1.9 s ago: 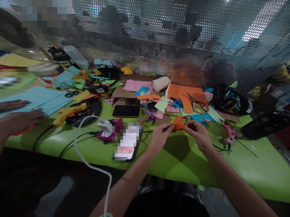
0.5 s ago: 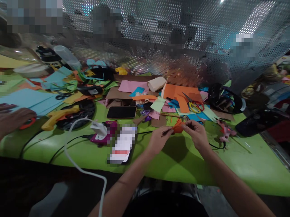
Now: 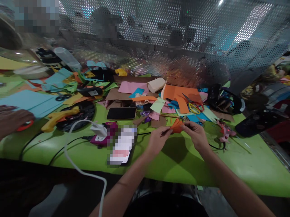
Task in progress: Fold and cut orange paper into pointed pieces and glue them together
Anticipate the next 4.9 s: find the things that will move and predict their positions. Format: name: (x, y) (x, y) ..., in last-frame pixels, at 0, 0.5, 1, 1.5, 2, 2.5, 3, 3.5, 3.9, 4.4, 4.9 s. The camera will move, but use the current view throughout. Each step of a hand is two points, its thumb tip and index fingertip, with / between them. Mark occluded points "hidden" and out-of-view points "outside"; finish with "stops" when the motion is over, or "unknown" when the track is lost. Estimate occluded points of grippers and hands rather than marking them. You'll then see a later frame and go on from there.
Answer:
pointed orange paper piece: (177, 126) (177, 126) (180, 130) (180, 130) (178, 125) (178, 127) (174, 128) (174, 133) stops
left hand: (172, 130)/(174, 130) (172, 130)/(175, 130) (175, 132)/(177, 132) (174, 132)/(177, 132) (174, 130)/(177, 130) (175, 133)/(175, 138) (169, 124)/(170, 127) (170, 127)/(171, 128) (172, 128)/(173, 127) (170, 127)/(171, 129) (169, 125)/(169, 129)
right hand: (181, 126)/(181, 127) (181, 126)/(182, 126) (181, 126)/(184, 128) (182, 126)/(182, 126) (176, 130)/(172, 124) (177, 131)/(176, 129) (180, 132)/(176, 132) (180, 130)/(179, 124) (178, 129)/(180, 131) (178, 130)/(180, 132) (176, 132)/(177, 132)

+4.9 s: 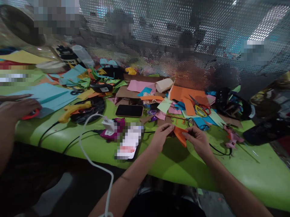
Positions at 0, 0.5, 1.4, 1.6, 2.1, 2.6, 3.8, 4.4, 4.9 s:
yellow-handled scissors: (198, 105) (198, 105) (198, 105) (198, 105) (198, 105) (198, 105) (212, 102) (190, 135) (189, 138)
pointed orange paper piece: (180, 135) (181, 133) (179, 132) (183, 132) (183, 135) (172, 126) stops
second pointed orange paper piece: hidden hidden (191, 125) (196, 124) (186, 133) (179, 139) stops
left hand: (177, 126)/(175, 129) (178, 128)/(175, 130) (176, 127)/(172, 128) (178, 131)/(175, 130) (181, 132)/(181, 132) (171, 125)/(169, 130) (171, 125)/(171, 126) stops
right hand: (183, 133)/(184, 134) (184, 132)/(184, 130) (196, 124)/(198, 123) (200, 123)/(203, 120) (188, 130)/(185, 127) (193, 127)/(191, 121) (207, 102)/(206, 98) (185, 143)/(182, 131) (183, 145)/(177, 134)

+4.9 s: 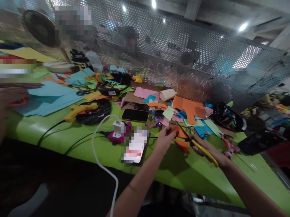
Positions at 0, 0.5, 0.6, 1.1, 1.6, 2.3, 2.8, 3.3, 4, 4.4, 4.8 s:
yellow-handled scissors: (196, 143) (195, 144) (196, 144) (196, 144) (195, 144) (197, 135) (193, 127) (201, 139) (198, 146) (198, 147) (198, 142)
left hand: (179, 131)/(176, 132) (179, 132)/(177, 133) (179, 132)/(177, 133) (180, 132)/(177, 134) (180, 130)/(177, 135) (180, 130)/(178, 131) (182, 134)/(180, 133) (183, 133)/(180, 133) (183, 136)/(180, 135) stops
right hand: (191, 149)/(184, 139) (191, 147)/(186, 143) (191, 147)/(186, 144) (191, 148)/(188, 145) (189, 149)/(188, 145) (192, 140)/(190, 135) (184, 134)/(187, 125) (197, 146)/(192, 137) (193, 153)/(189, 147) (193, 154)/(191, 148) (192, 146)/(192, 144)

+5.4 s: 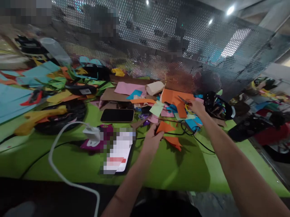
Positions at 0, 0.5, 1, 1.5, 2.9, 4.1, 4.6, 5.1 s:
pointed orange paper piece: (164, 127) (168, 132) (176, 139) (177, 140) (177, 137) (176, 138) (174, 141) (172, 125)
left hand: (164, 132)/(164, 125) (165, 132)/(165, 126) (170, 135)/(168, 130) (171, 138)/(171, 137) (171, 133)/(171, 135) (172, 133)/(174, 133) (170, 134)/(171, 134) (170, 139)/(170, 139)
right hand: (189, 105)/(187, 100) (177, 140)/(177, 139) (181, 134)/(178, 133) (179, 136)/(176, 137) (179, 135)/(179, 133) (179, 134)/(181, 135) (177, 139)/(178, 139) (175, 122)/(177, 125)

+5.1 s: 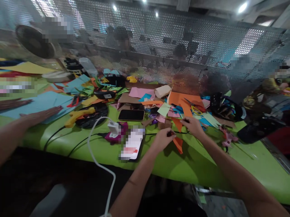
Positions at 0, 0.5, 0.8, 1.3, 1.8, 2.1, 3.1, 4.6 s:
pointed orange paper piece: (178, 124) (169, 129) (170, 129) (164, 132) (161, 145) (157, 145) (172, 143) (174, 142)
left hand: (175, 136)/(175, 137) (168, 126)/(167, 126) (166, 128)/(170, 124) (161, 133)/(162, 126) (160, 146)/(161, 134) (156, 145)/(153, 133) (167, 147)/(172, 139) (171, 148)/(174, 148)
right hand: (180, 121)/(182, 124) (177, 121)/(174, 126) (176, 119)/(174, 119) (179, 123)/(176, 121) (182, 126)/(178, 124) (181, 149)/(179, 146) (178, 145)/(174, 144) (182, 147)/(180, 146)

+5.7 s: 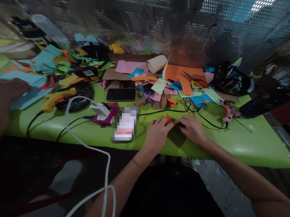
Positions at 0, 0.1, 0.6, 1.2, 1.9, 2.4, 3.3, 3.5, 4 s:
left hand: (168, 127)/(172, 125) (168, 127)/(171, 127) (168, 132)/(172, 128) (168, 134)/(170, 129) (163, 125)/(163, 115) (164, 124)/(165, 119) (168, 133)/(172, 127) (169, 132)/(172, 131) (168, 132)/(171, 130)

